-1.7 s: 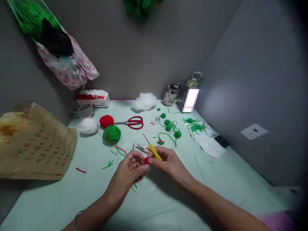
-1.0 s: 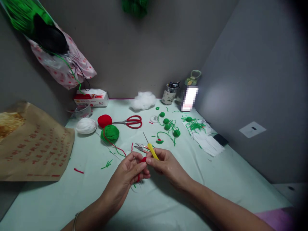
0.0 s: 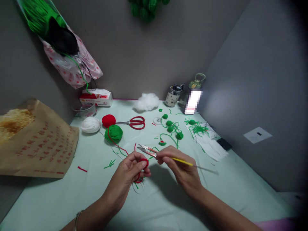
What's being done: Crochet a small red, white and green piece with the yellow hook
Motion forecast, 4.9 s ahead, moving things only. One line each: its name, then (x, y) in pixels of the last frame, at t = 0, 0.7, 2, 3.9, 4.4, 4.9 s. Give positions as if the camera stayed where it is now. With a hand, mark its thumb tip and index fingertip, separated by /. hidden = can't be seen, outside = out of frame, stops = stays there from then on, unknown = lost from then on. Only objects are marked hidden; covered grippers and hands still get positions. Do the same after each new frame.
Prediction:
yellow crochet hook: (182, 162) (167, 172) (169, 169) (156, 174) (156, 176) (171, 161)
small red crochet piece: (145, 163) (147, 164) (148, 165) (149, 167) (150, 168) (160, 159)
left hand: (150, 159)/(145, 162) (153, 162)/(146, 163) (152, 162)/(147, 163) (240, 228)/(233, 174) outside/(237, 191) outside/(254, 213)
right hand: (162, 156)/(156, 159) (151, 166)/(152, 169) (150, 167)/(152, 168) (149, 168)/(147, 169) (155, 170)/(148, 169) (162, 161)/(160, 159)

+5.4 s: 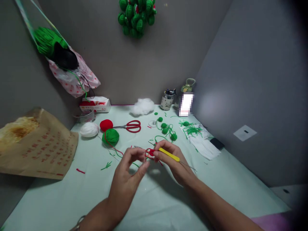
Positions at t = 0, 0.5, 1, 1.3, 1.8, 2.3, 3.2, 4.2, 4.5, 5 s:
yellow crochet hook: (169, 155) (160, 161) (166, 162) (160, 165) (160, 157) (164, 158) (166, 149) (165, 154) (164, 150) (167, 148)
small red crochet piece: (151, 153) (143, 160) (141, 162) (143, 164) (146, 163) (143, 163) (140, 160) (141, 163) (141, 163) (138, 161)
left hand: (148, 158)/(144, 154) (145, 157)/(143, 157) (143, 158)/(141, 156) (146, 160)/(143, 158) (147, 160)/(145, 159) (144, 158)/(142, 157) (143, 158)/(141, 157) (144, 159)/(141, 161) (144, 159)/(141, 162) (140, 156)/(138, 159)
right hand: (153, 152)/(156, 152) (144, 159)/(147, 161) (149, 157)/(150, 158) (143, 163)/(147, 162) (145, 160)/(147, 159) (150, 155)/(149, 153) (152, 151)/(152, 154) (149, 155)/(150, 160) (150, 153)/(150, 157) (154, 151)/(152, 157)

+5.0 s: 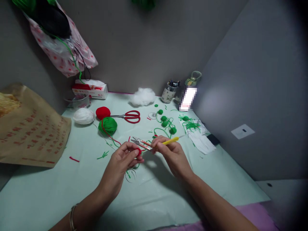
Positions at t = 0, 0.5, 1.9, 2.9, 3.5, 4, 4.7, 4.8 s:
yellow crochet hook: (170, 141) (158, 135) (167, 149) (168, 172) (167, 166) (172, 167) (171, 149) (171, 149)
small red crochet piece: (139, 152) (136, 150) (139, 153) (139, 154) (139, 155) (143, 158) stops
left hand: (142, 147)/(138, 150) (139, 147)/(136, 144) (142, 148)/(139, 151) (142, 150)/(137, 153) (141, 150)/(136, 152) (148, 155)/(143, 154) (147, 153)/(142, 152) (146, 152)/(142, 152)
right hand: (157, 143)/(153, 149) (161, 140)/(155, 132) (160, 146)/(155, 149) (154, 162)/(143, 161) (153, 159)/(145, 161) (151, 159)/(144, 160) (154, 148)/(150, 152) (155, 148)/(150, 152)

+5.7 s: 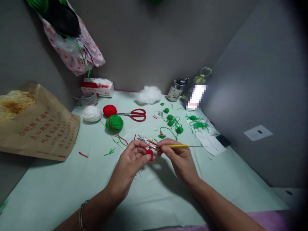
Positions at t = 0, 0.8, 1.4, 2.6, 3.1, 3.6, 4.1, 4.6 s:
yellow crochet hook: (177, 146) (177, 146) (179, 148) (182, 145) (181, 153) (176, 161) (227, 158) (230, 144)
small red crochet piece: (150, 153) (148, 151) (149, 152) (148, 152) (149, 153) (155, 155) (196, 162) (204, 150)
left hand: (153, 151)/(147, 147) (152, 150)/(148, 142) (154, 151)/(150, 145) (150, 148)/(151, 148) (152, 150)/(150, 147) (152, 145)/(151, 147) (153, 152)/(141, 177) (162, 110)/(155, 125)
right hand: (161, 145)/(156, 146) (163, 144)/(156, 145) (164, 143)/(158, 144) (168, 144)/(161, 146) (163, 150)/(156, 150) (156, 156)/(157, 156) (196, 157)/(199, 155) (205, 145)/(205, 145)

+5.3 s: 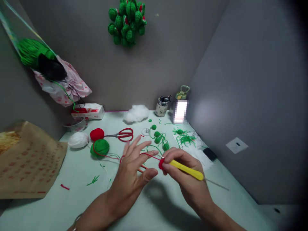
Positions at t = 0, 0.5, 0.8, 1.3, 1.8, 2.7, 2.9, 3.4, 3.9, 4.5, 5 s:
yellow crochet hook: (186, 170) (159, 181) (146, 169) (149, 159) (149, 157) (150, 155) (148, 153) (152, 156) (154, 153) (149, 160) (150, 162)
small red crochet piece: (162, 165) (135, 163) (129, 154) (133, 154) (133, 153) (134, 156) (135, 155) (134, 153) (138, 151) (129, 161) (129, 157)
left hand: (159, 167)/(160, 156) (138, 163)/(138, 148) (132, 152)/(132, 146) (133, 152)/(133, 148) (134, 151)/(133, 146) (137, 153)/(138, 144) (136, 152)/(138, 144) (133, 151)/(135, 145) (121, 142)/(121, 150) (113, 139)/(117, 158) (128, 158)/(134, 160)
right hand: (162, 164)/(166, 165) (138, 166)/(134, 171) (133, 159)/(130, 159) (133, 156)/(133, 154) (132, 154)/(137, 153) (135, 154)/(140, 155) (136, 152)/(142, 154) (136, 153)/(142, 154) (139, 150)/(146, 152) (132, 159)/(137, 160) (132, 158)/(135, 161)

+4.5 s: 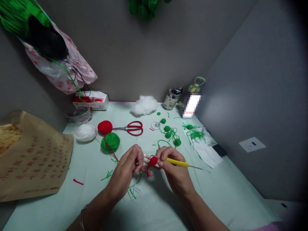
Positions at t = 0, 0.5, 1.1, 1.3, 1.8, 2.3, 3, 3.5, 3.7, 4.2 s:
yellow crochet hook: (177, 162) (179, 165) (172, 155) (173, 154) (165, 186) (181, 156) (176, 169) (183, 154) (181, 155) (177, 161)
left hand: (137, 139)/(141, 159) (153, 159)/(157, 160) (151, 155)/(147, 140) (151, 155)/(145, 138) (152, 155)/(148, 142) (150, 153)/(148, 141) (155, 159)/(146, 137) (148, 154)/(145, 138) (152, 156)/(149, 141) (153, 158)/(142, 136)
right hand: (157, 160)/(162, 161) (157, 159)/(161, 162) (160, 155)/(156, 155) (164, 150)/(157, 152) (154, 167)/(147, 159) (167, 153)/(160, 154) (158, 162)/(150, 157) (170, 153)/(164, 152) (168, 153)/(162, 153) (160, 157)/(155, 156)

